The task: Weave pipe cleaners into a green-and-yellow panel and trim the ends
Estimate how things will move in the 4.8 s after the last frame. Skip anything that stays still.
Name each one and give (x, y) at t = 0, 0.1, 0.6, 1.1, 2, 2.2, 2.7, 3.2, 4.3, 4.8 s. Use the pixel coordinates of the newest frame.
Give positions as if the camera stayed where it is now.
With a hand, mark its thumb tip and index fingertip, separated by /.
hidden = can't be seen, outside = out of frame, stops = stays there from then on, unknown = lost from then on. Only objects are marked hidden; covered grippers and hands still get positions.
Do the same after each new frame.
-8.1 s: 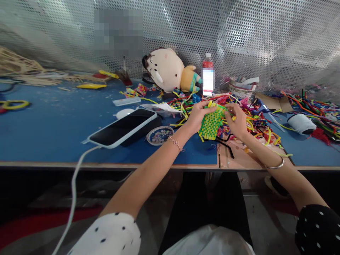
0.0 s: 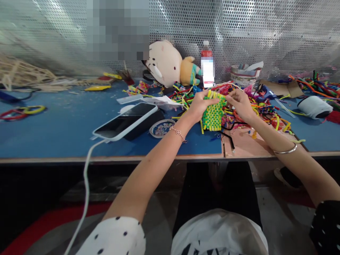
right hand: (221, 97)/(227, 100) (221, 98)/(229, 102) (219, 98)/(226, 102) (222, 98)/(229, 104) (223, 100)/(225, 95) (228, 100)/(223, 98) (230, 97)/(223, 101) (230, 97)/(223, 99) (221, 99)/(222, 100) (222, 101)/(223, 100)

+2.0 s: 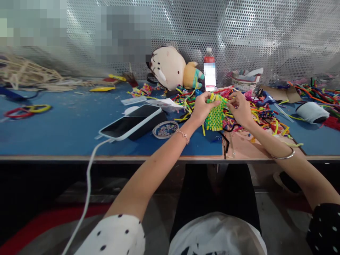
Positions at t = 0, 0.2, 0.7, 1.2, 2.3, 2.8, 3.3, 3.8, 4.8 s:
right hand: (224, 104)/(226, 99) (229, 103)/(224, 102) (231, 101)/(224, 105) (231, 101)/(224, 103) (222, 103)/(223, 104) (223, 104)/(224, 104) (228, 97)/(232, 99) (228, 101)/(227, 102) (227, 102)/(228, 102)

